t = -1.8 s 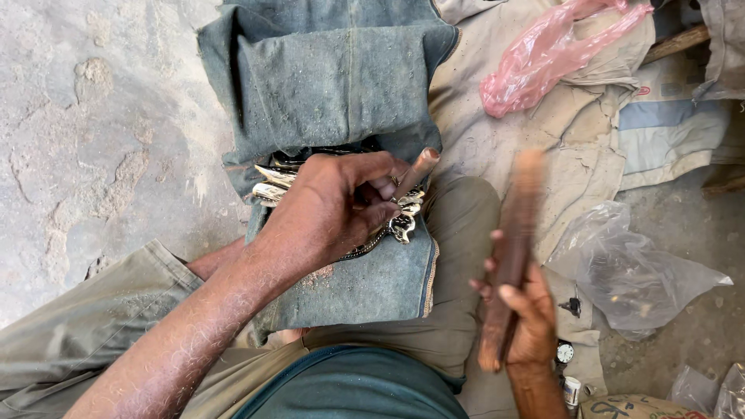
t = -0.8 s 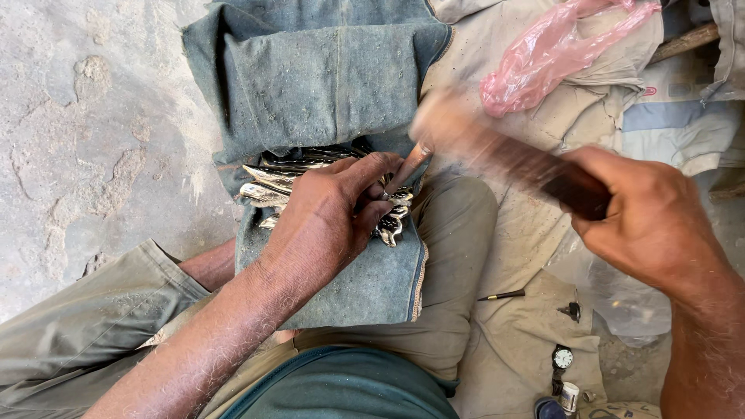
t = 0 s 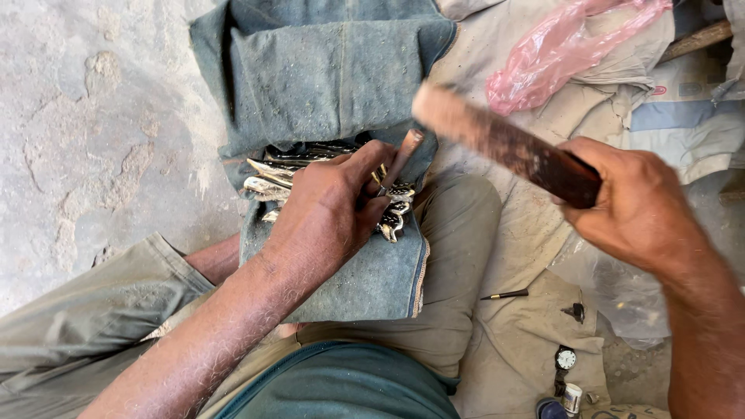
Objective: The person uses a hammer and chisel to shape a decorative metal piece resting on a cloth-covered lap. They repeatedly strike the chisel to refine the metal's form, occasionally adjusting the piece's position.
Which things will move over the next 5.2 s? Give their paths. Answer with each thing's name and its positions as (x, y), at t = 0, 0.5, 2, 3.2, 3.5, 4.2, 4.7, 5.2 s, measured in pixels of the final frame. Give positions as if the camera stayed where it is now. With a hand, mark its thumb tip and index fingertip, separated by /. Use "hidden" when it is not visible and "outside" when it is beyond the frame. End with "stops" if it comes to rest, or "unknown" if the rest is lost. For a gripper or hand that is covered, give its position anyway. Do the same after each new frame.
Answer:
wooden mallet stick: (510, 145) (540, 145) (533, 124) (513, 166) (586, 119) (589, 133) (554, 165) (670, 128)
small chisel: (400, 159) (399, 164) (394, 172) (398, 182) (393, 187) (393, 194) (388, 199) (387, 200)
left hand: (383, 205)/(389, 163) (383, 207)/(385, 165) (374, 215)/(378, 180) (375, 221)/(387, 175) (369, 222)/(381, 178) (370, 228)/(389, 180) (365, 227)/(379, 187) (361, 226)/(378, 186)
right hand: (558, 201)/(561, 178) (552, 199)/(553, 179) (542, 210)/(546, 188) (545, 211)/(554, 195) (544, 213)/(554, 197) (557, 223)/(561, 203) (565, 225)/(581, 201) (565, 230)/(576, 209)

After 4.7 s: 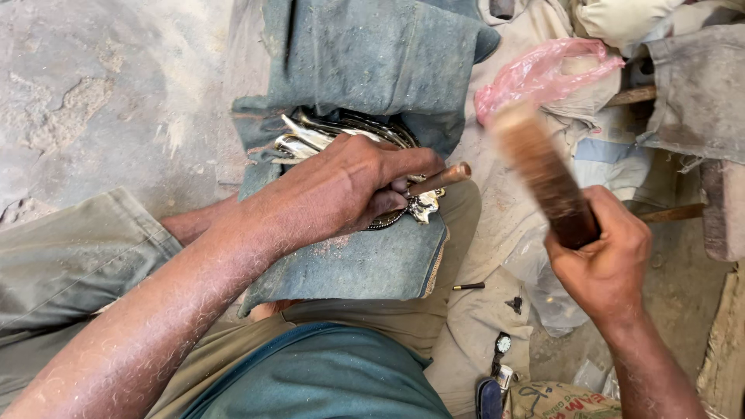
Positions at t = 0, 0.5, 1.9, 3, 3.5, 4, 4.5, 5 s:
wooden mallet stick: (545, 177) (644, 161) (606, 172) (653, 155) (534, 186) (514, 166) (497, 171) (492, 167)
small chisel: (439, 180) (437, 181) (419, 181) (406, 182) (405, 182) (396, 177) (389, 174) (381, 170)
left hand: (404, 206)/(435, 167) (399, 204)/(433, 167) (386, 207)/(425, 164) (374, 201)/(401, 165) (374, 200)/(401, 170) (369, 200)/(398, 166) (371, 202)/(393, 159) (369, 200)/(388, 161)
right hand: (546, 227)/(562, 209) (549, 231)/(562, 215) (548, 232)/(563, 219) (560, 227)/(573, 205) (559, 224)/(579, 211) (564, 222)/(577, 201) (566, 221)/(576, 191) (572, 214)/(573, 187)

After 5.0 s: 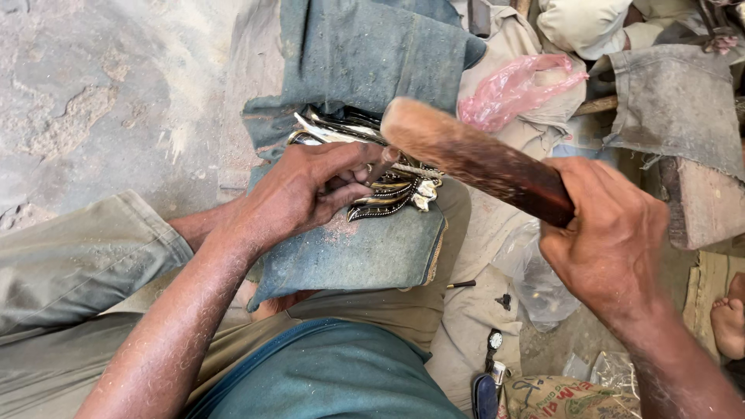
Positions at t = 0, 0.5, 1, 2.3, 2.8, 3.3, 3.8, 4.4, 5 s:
wooden mallet stick: (480, 161) (466, 161) (466, 146) (506, 184) (500, 193) (515, 207) (478, 241) (526, 205) (552, 225)
small chisel: (381, 166) (370, 170) (362, 166) (300, 151) (287, 184) (395, 190) (402, 235) (412, 161) (447, 159)
leaf-shaped decorative metal piece: (364, 162) (364, 162) (364, 162) (364, 162) (364, 162) (368, 141) (357, 146) (395, 166) (359, 178)
thin rope: (413, 170) (413, 170) (413, 170) (413, 170) (404, 183) (317, 180) (326, 184) (425, 217) (425, 217)
left hand: (369, 194)/(387, 158) (362, 190)/(375, 160) (353, 193)/(367, 160) (302, 164)/(294, 145) (302, 179)/(295, 174) (405, 196)/(398, 176) (401, 235)/(414, 220) (388, 171)/(413, 153) (421, 183)/(431, 163)
right hand: (551, 197)/(550, 173) (548, 197)/(549, 170) (542, 194)/(545, 163) (409, 217)/(413, 212) (404, 218)/(412, 215) (417, 217)/(425, 212) (398, 245)/(401, 229) (437, 240)/(455, 216) (473, 256)/(490, 235)

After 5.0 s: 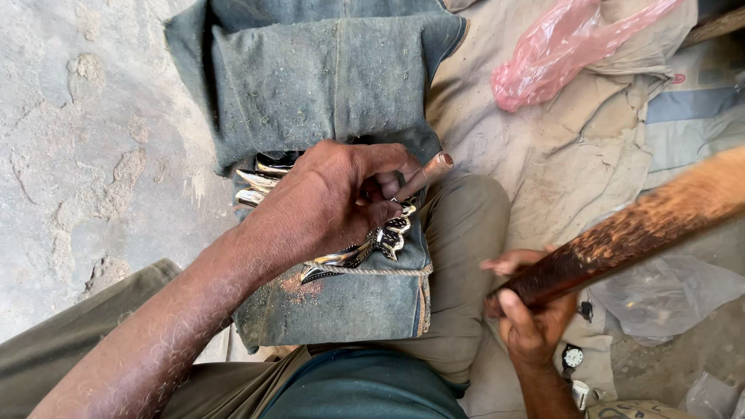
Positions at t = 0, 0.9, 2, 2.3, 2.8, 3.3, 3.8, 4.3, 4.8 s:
wooden mallet stick: (623, 235) (522, 185) (558, 163) (550, 156) (605, 144) (630, 125) (558, 147) (647, 141) (539, 178)
small chisel: (421, 178) (428, 184) (421, 188) (410, 186) (403, 185) (398, 183) (401, 189) (397, 193) (396, 199)
left hand: (392, 215)/(399, 189) (395, 215)/(421, 168) (386, 207)/(416, 172) (382, 220)/(406, 170) (379, 221)/(397, 165) (375, 221)/(392, 169) (376, 223)/(396, 174) (371, 222)/(393, 177) (368, 227)/(384, 185)
right hand: (498, 282)/(525, 253) (554, 232)/(558, 209) (531, 242)/(536, 216) (525, 237)/(536, 206) (535, 229)/(549, 204) (540, 223)/(559, 199) (550, 228)/(561, 207) (558, 238)/(567, 215) (558, 231)/(568, 213)

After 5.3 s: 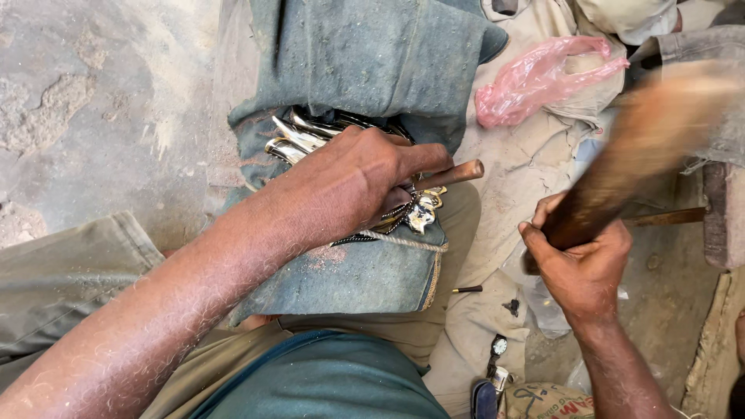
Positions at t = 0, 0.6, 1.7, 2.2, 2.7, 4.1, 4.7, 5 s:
wooden mallet stick: (623, 163) (656, 170) (582, 193) (611, 181) (646, 167) (554, 191) (572, 233) (590, 176)
small chisel: (448, 177) (443, 176) (435, 182) (431, 177) (423, 161) (424, 102) (449, 153) (452, 164)
left hand: (414, 194)/(450, 161) (407, 198)/(444, 162) (397, 201)/(422, 169) (395, 200)/(418, 168) (387, 187)/(405, 158) (421, 156)/(417, 122) (422, 182)/(457, 135) (420, 191)/(457, 152)
right hand: (532, 226)/(551, 218) (558, 228)/(575, 220) (564, 228)/(576, 223) (565, 225)/(580, 222) (549, 239)/(572, 229) (474, 252)/(492, 240) (466, 257)/(490, 240) (500, 247)/(520, 223)

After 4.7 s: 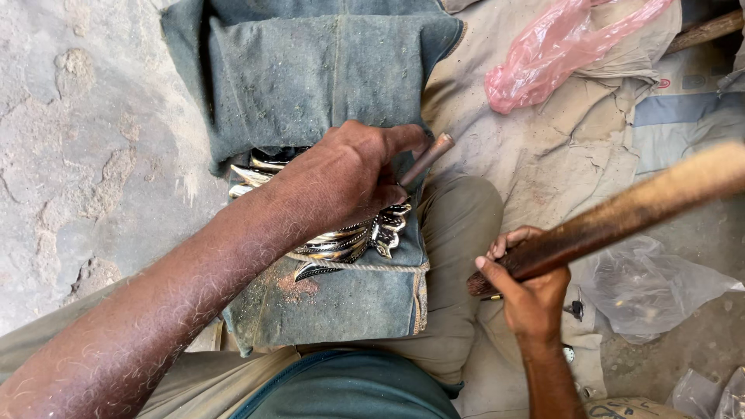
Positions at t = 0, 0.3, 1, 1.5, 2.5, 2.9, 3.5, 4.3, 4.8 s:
wooden mallet stick: (611, 219) (618, 149) (523, 183) (575, 174) (614, 174) (611, 166) (585, 176) (575, 185) (672, 177)
small chisel: (425, 161) (430, 171) (436, 175) (431, 179) (428, 187) (426, 185) (421, 192) (424, 194) (418, 194)
left hand: (402, 196)/(430, 141) (402, 206)/(434, 158) (403, 212)/(446, 160) (394, 208)/(440, 157) (399, 215)/(438, 173) (397, 204)/(433, 168) (389, 207)/(424, 176) stops
right hand: (489, 260)/(512, 239) (525, 245)/(541, 217) (519, 247)/(528, 232) (510, 248)/(520, 227) (523, 244)/(538, 228) (532, 245)/(549, 228) (541, 244)/(555, 234) (550, 242)/(564, 236) (549, 239)/(566, 227)

